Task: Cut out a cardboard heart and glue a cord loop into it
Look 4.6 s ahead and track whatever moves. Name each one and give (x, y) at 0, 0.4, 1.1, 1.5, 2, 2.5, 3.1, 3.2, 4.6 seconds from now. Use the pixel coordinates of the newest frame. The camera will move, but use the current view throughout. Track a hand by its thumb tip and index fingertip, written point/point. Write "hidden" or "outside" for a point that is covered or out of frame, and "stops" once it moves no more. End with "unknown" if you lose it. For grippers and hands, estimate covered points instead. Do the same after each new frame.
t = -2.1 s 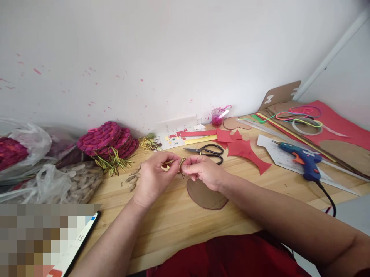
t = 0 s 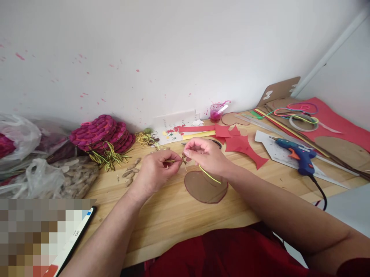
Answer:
twisted yellow and brown cord: (183, 158) (182, 161) (182, 159) (176, 152) (179, 154) (185, 163) (180, 155) (180, 157) (181, 161)
left hand: (177, 162)/(180, 164) (180, 163)/(182, 164) (181, 160)/(182, 160) (176, 150)/(173, 151) (176, 154)/(175, 155) (181, 164)/(183, 165) (174, 155)/(176, 156) (175, 157)/(178, 159) (179, 162)/(182, 164)
right hand: (183, 152)/(186, 153) (182, 153)/(185, 155) (182, 150)/(186, 151) (178, 159)/(184, 161) (185, 160)/(187, 168) (184, 155)/(186, 156) (183, 167)/(185, 165) (184, 165)/(185, 164) (183, 158)/(185, 159)

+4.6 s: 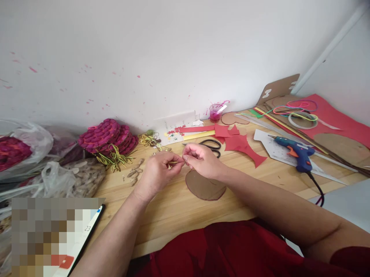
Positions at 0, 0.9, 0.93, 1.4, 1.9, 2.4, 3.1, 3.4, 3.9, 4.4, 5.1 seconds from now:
short yellow cord: hidden hidden hidden hidden (213, 177) (213, 176) (210, 174) (214, 177) (197, 158) (202, 165) (210, 177)
left hand: (180, 162)/(183, 164) (176, 157)/(178, 157) (176, 157)/(178, 158) (179, 164)/(179, 169) (180, 163)/(182, 165) (183, 163)/(182, 163) (182, 159)/(179, 161) (183, 159)/(178, 161) (179, 156)/(176, 160) (182, 158)/(180, 161) (182, 157)/(180, 160)
right hand: (184, 158)/(185, 159) (185, 163)/(186, 162) (185, 163)/(186, 162) (183, 164)/(185, 164) (186, 165)/(187, 164) (187, 167)/(187, 165) (182, 158)/(182, 157) (183, 157)/(179, 157) (181, 158)/(181, 154) (184, 155)/(183, 161) (184, 155)/(177, 154)

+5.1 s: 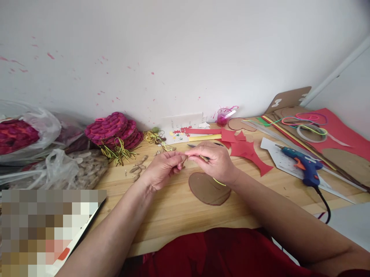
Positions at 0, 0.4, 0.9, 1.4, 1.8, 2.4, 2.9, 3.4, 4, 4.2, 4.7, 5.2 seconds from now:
right hand: (191, 156)/(185, 154) (190, 159)/(186, 156) (192, 158)/(186, 158) (191, 160)/(187, 158) (192, 160)/(188, 159) (191, 160)/(188, 159) (192, 160)/(189, 160) (192, 161)/(188, 160) (192, 160)/(188, 159) (192, 160)/(189, 159) (193, 160)/(192, 159) (191, 159)/(192, 158)

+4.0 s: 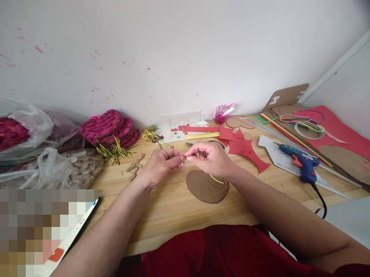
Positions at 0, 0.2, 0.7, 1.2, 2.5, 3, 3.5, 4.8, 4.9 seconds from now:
left hand: (187, 158)/(185, 160) (187, 157)/(186, 160) (189, 159)/(189, 161) (189, 157)/(189, 161) (188, 156)/(187, 160) (187, 156)/(185, 161) (185, 152)/(181, 158) (180, 152)/(184, 152) (181, 153)/(184, 153)
right hand: (189, 158)/(186, 157) (190, 158)/(186, 157) (190, 157)/(189, 157) (188, 157)/(190, 156) (187, 158)/(190, 154) (187, 159)/(189, 156) (190, 152)/(190, 149) (188, 150)/(190, 155) (188, 149)/(192, 154)

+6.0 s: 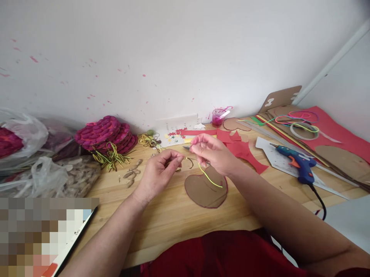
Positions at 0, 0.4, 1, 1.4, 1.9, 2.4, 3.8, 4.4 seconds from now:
twisted yellow and brown cord: (185, 158) (181, 160) (182, 162) (182, 165) (181, 168) (182, 168) (185, 163) (186, 168)
short yellow cord: (206, 175) (210, 180) (212, 182) (215, 184) (214, 183) (217, 185) (208, 178) (209, 179)
right hand: (190, 147)/(194, 146) (184, 164)/(185, 164) (185, 162)/(186, 165) (184, 163)/(186, 166) (181, 166)/(184, 167) (187, 166)/(188, 170) (189, 161)/(190, 163) (189, 151)/(195, 156)

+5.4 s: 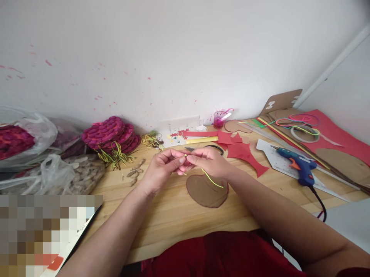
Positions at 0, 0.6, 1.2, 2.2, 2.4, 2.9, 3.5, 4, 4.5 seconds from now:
twisted yellow and brown cord: (186, 157) (189, 161) (191, 161) (188, 159) (189, 157) (186, 155) (173, 147) (170, 150) (169, 149)
left hand: (186, 159)/(185, 160) (191, 164)/(187, 162) (194, 170)/(194, 172) (193, 162)/(195, 165) (192, 162)/(193, 171) (187, 155)/(190, 161) (178, 150)/(181, 151) (173, 146)/(176, 147) (173, 146)/(177, 147)
right hand: (186, 158)/(184, 165) (194, 147)/(195, 158) (199, 139)/(197, 148) (192, 149)/(192, 159) (197, 146)/(195, 157) (188, 162)/(187, 171) (183, 175)/(184, 181) (203, 155)/(203, 158) (213, 155)/(214, 155)

